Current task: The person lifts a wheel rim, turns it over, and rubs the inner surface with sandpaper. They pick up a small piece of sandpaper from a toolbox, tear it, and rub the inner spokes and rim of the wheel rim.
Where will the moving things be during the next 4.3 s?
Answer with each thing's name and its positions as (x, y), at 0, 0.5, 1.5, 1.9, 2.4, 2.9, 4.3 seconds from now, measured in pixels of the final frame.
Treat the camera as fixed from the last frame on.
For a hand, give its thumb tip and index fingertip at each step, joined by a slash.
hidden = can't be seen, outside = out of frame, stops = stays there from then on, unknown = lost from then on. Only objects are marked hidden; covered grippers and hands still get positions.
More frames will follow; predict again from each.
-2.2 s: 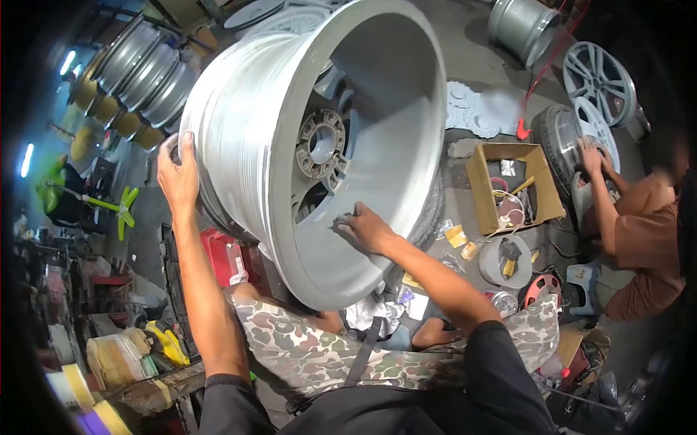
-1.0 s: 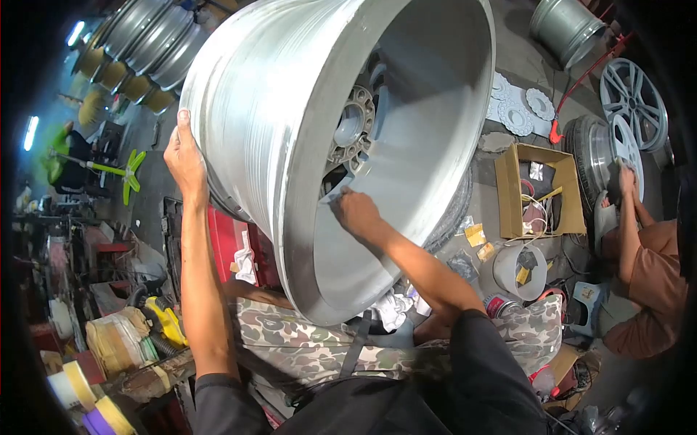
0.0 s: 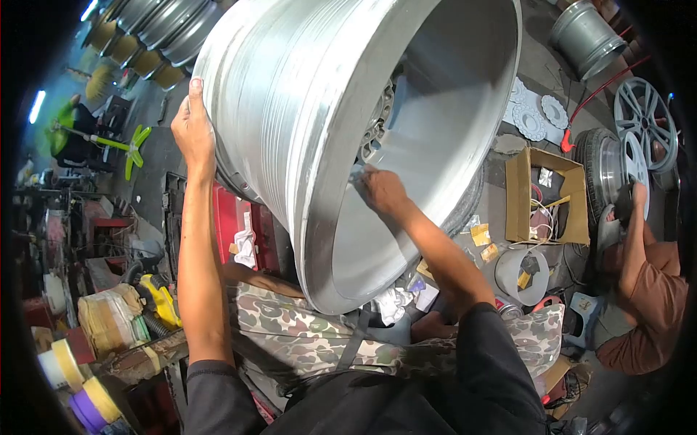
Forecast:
worn grey and tan sandpaper piece: (360, 174) (354, 176) (348, 179) (343, 186) (342, 190) stops
right hand: (362, 185)/(367, 185) (354, 187)/(359, 189) (349, 191)/(353, 189) (345, 196)/(352, 196) (339, 202)/(342, 201) (342, 197)/(347, 196) (338, 204)/(340, 202)

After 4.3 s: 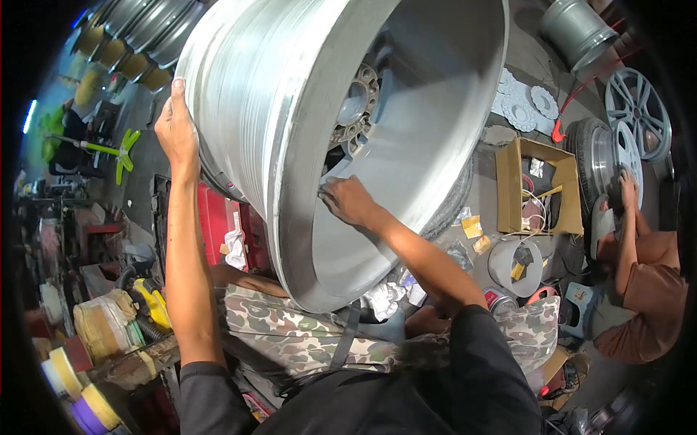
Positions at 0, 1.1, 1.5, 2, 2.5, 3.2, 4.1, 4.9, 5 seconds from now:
worn grey and tan sandpaper piece: (326, 189) (341, 173) (328, 179) (324, 184) (328, 182) hidden hidden hidden hidden
right hand: (325, 200)/(328, 198) (338, 188)/(338, 187) (326, 194)/(331, 197) (324, 194)/(330, 193) (327, 194)/(330, 191) (329, 188)/(334, 187) (342, 181)/(345, 180) (348, 183)/(352, 182) (340, 186)/(345, 185)

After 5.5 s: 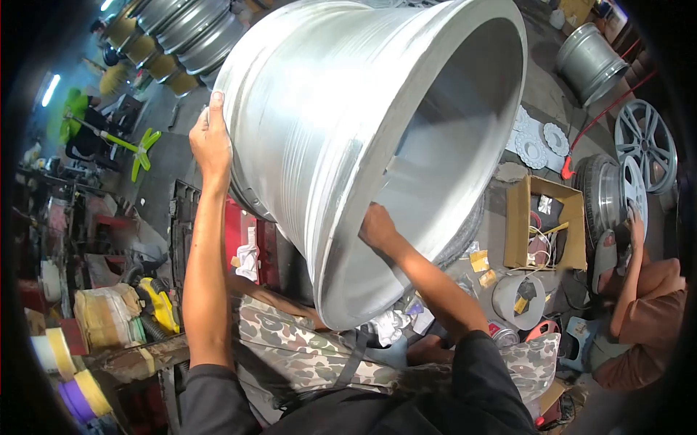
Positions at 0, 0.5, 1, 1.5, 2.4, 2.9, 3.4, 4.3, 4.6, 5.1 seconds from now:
worn grey and tan sandpaper piece: hidden hidden hidden (357, 207) (407, 178) (407, 178) (400, 181) (447, 288) (427, 295) hidden
left hand: (215, 92)/(229, 107) (215, 94)/(228, 112) (215, 94)/(229, 113) (212, 94)/(227, 111) (214, 95)/(225, 99) (215, 94)/(227, 106) (212, 93)/(229, 109) (207, 132)/(240, 128) (205, 131)/(235, 138) (186, 146)/(220, 162)
right hand: (353, 214)/(357, 214) (341, 219)/(345, 220) (339, 217)/(344, 216) (348, 215)/(350, 214) (385, 210)/(389, 190) (354, 228)/(356, 215) (407, 193)/(408, 176) (449, 286)/(457, 276) (427, 289)/(440, 280) (381, 313)/(394, 304)

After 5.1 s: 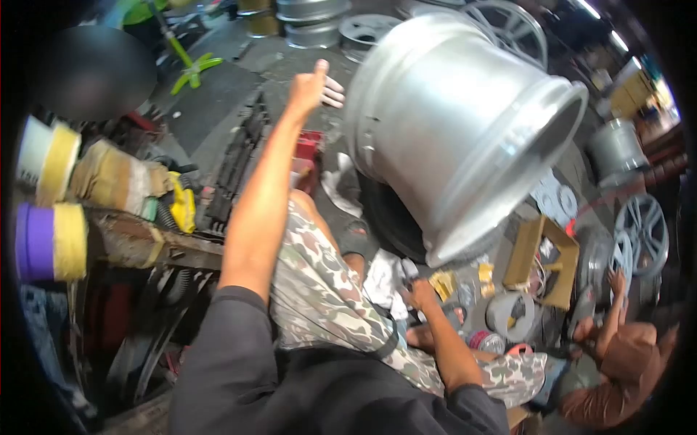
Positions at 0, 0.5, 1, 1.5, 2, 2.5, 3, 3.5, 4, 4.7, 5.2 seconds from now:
tan rectangular sandpaper piece: hidden hidden hidden hidden hidden hidden hidden (259, 173) (469, 63) (576, 245) (570, 260)
left hand: (323, 59)/(339, 90) (318, 54)/(329, 85) (283, 191)/(275, 191) (279, 216)/(278, 211) (263, 207)/(259, 205) (292, 207)/(291, 206) (282, 215)/(278, 210) (261, 168)/(259, 167) (448, 47)/(442, 45) (580, 223)/(581, 217) (597, 213)/(598, 207)

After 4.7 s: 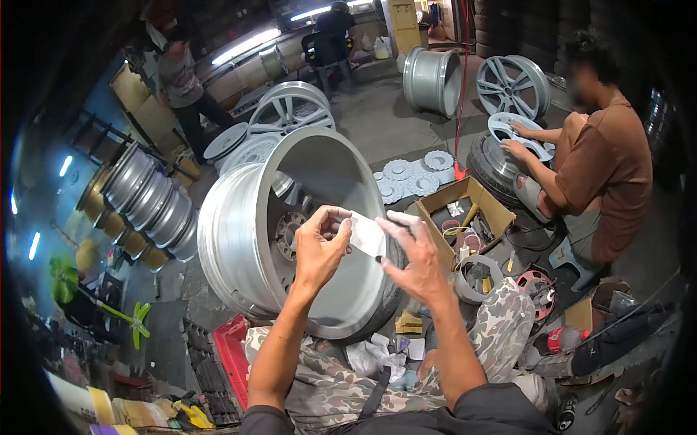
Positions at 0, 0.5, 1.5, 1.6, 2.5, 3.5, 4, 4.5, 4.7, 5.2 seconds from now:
large silver wheel rim: (292, 231) (292, 231) (294, 237) (294, 239) (305, 239) (301, 240) (298, 231) (295, 230) (293, 227) (285, 226)
tan rectangular sandpaper piece: (366, 235) (399, 234) (343, 276) (324, 291) (310, 303) (325, 317) (363, 324) (353, 316) (357, 314) (296, 300)
left hand: (350, 222)/(350, 216) (316, 223)/(315, 218) (218, 231)/(211, 222) (199, 240)/(198, 236) (203, 266)/(218, 272) (197, 225)/(204, 228) (272, 222)/(265, 197) (266, 203)/(256, 181) (242, 195)/(233, 181) (207, 197)/(206, 182)
right hand: (390, 254)/(386, 226) (401, 236)/(400, 230) (347, 277)/(339, 271) (330, 291)/(320, 285) (305, 302)/(305, 305) (325, 313)/(322, 313) (363, 320)/(360, 319) (352, 317)/(351, 315) (357, 312)/(355, 310) (300, 300)/(297, 295)

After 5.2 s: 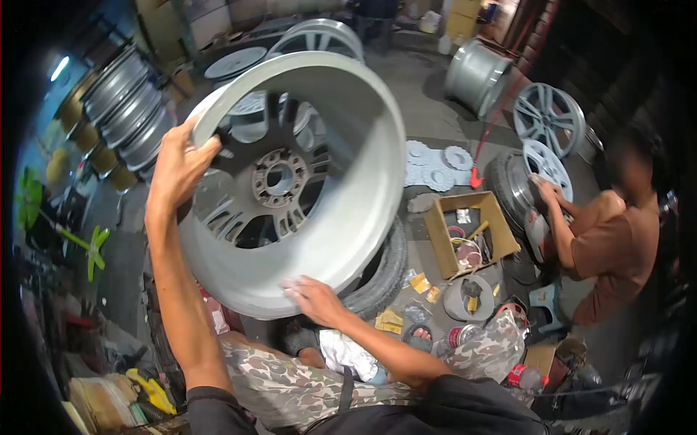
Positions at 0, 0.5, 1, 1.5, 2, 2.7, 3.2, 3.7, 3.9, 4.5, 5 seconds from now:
large silver wheel rim: (289, 185) (262, 173) (246, 170) (263, 170) (266, 178) (277, 190) (284, 206) (298, 211) (297, 205) (289, 185) (283, 178)
tan rectangular sandpaper piece: (292, 288) (348, 160) (339, 182) (328, 154) (305, 101) (388, 221) (425, 110) (378, 96) (229, 243) (447, 240) (432, 254)
left hand: (211, 141)/(212, 115) (214, 138)/(217, 116) (208, 142)/(214, 113) (218, 141)/(220, 111) (237, 122)/(235, 100) (219, 117)/(219, 118) (230, 125)/(234, 132) (229, 118)/(235, 122) (220, 113)/(230, 121) (220, 112)/(218, 108) (205, 105)/(205, 104)
right hand: (298, 290)/(294, 282) (348, 176)/(347, 173) (339, 197)/(336, 196) (208, 209)/(210, 205) (312, 98)/(308, 101) (381, 240)/(376, 225) (433, 109)/(419, 105) (383, 86)/(369, 96) (238, 258)/(233, 244) (444, 240)/(442, 233) (427, 256)/(425, 253)

